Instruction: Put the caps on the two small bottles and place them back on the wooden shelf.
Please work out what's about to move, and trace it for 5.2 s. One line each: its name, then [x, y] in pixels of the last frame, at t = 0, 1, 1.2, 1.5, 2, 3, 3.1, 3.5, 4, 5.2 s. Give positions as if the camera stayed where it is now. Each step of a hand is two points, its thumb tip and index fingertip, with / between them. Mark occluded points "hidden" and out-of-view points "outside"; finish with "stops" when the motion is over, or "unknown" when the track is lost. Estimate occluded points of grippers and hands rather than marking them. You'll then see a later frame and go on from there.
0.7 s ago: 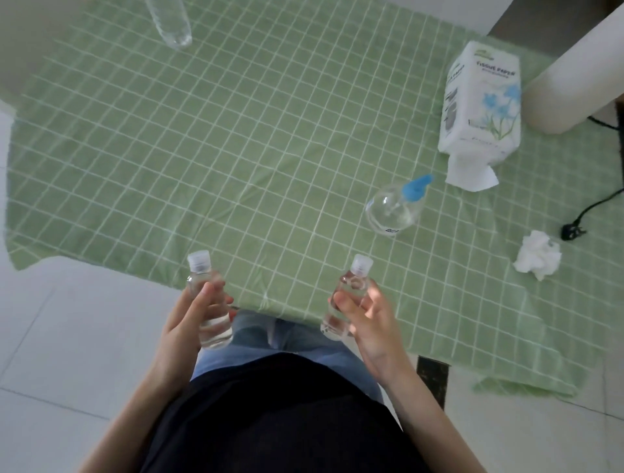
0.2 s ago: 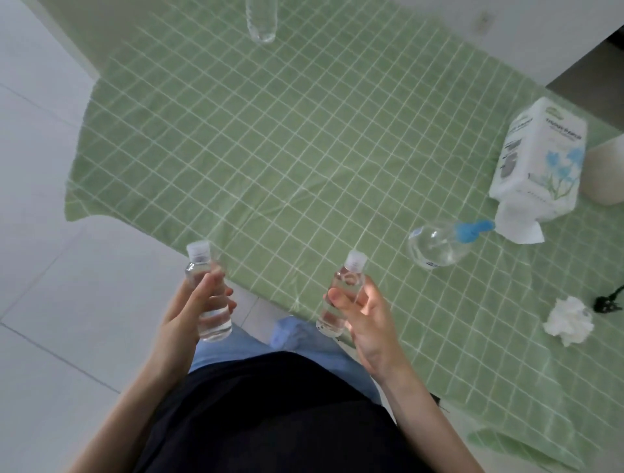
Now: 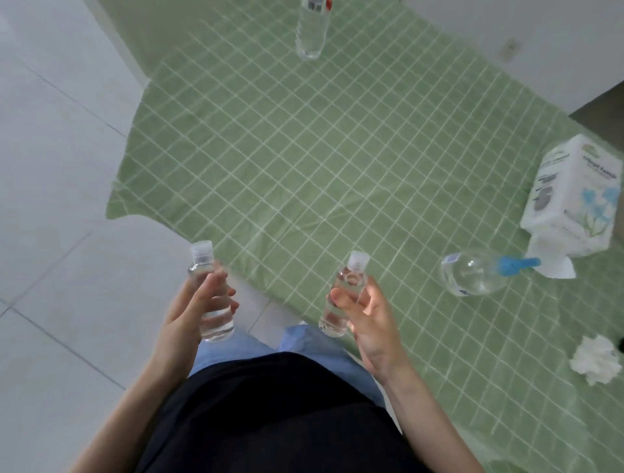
small clear capped bottle: [210, 293] outside outside outside outside outside outside outside outside outside
small clear capped bottle: [345, 295] outside outside outside outside outside outside outside outside outside
left hand: [216, 278]/[231, 277] outside outside outside outside outside outside outside outside outside
right hand: [329, 292]/[336, 277] outside outside outside outside outside outside outside outside outside

